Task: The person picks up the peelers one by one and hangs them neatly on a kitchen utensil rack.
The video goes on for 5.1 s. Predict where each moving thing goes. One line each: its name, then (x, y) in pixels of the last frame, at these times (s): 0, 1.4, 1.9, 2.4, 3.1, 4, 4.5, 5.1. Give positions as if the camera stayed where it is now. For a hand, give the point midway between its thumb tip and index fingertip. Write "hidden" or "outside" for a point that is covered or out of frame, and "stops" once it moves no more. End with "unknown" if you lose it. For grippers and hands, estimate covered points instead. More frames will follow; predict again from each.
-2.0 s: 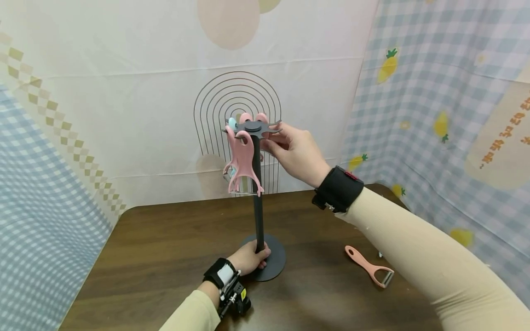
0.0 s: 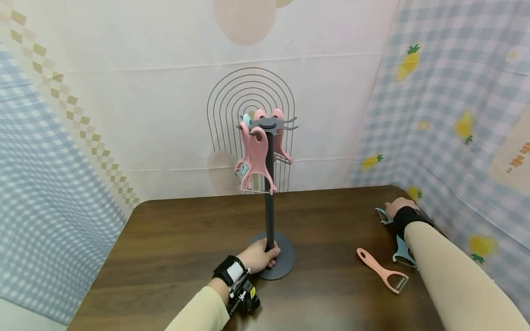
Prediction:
light blue peeler: (384, 215) hidden (376, 205) (371, 200) (316, 142) (298, 142) (293, 144) (291, 145)
right hand: (392, 211) (381, 218) (380, 213) (376, 204) (319, 144) (301, 147) (296, 153) (310, 153)

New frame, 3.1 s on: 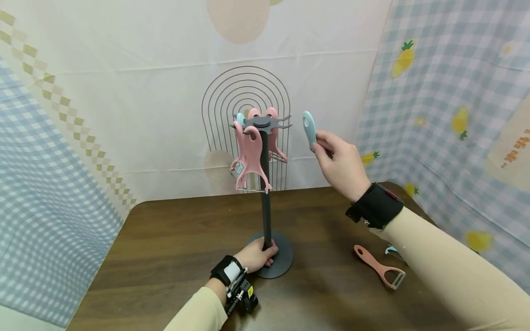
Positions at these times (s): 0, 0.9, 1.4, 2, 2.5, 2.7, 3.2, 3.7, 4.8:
light blue peeler: (312, 141) (294, 140) (288, 143) stops
right hand: (314, 142) (296, 145) (290, 151) (305, 151) (325, 204) (340, 228) (360, 248) (368, 259) (364, 255)

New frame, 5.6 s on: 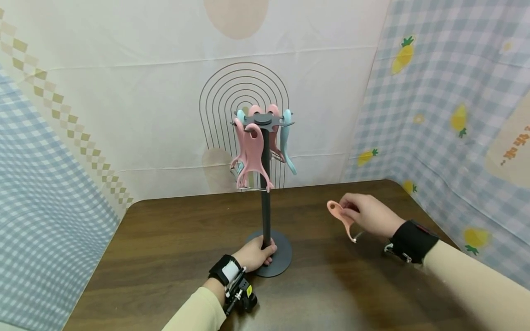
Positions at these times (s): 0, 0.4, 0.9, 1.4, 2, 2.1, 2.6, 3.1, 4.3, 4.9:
orange peeler: (345, 221) (334, 184) (309, 158) (296, 152) (289, 155) stops
right hand: (343, 212) (336, 178) (313, 150) (299, 140) (293, 144) (295, 145) (331, 161) (380, 209) (400, 242) (396, 241)

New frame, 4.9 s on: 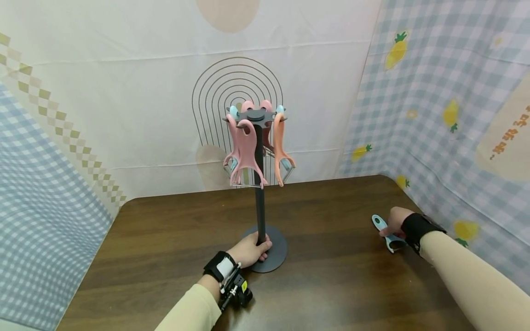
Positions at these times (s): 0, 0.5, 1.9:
light blue peeler: (388, 234) (385, 233) (325, 162)
right hand: (389, 235) (387, 231) (319, 160)

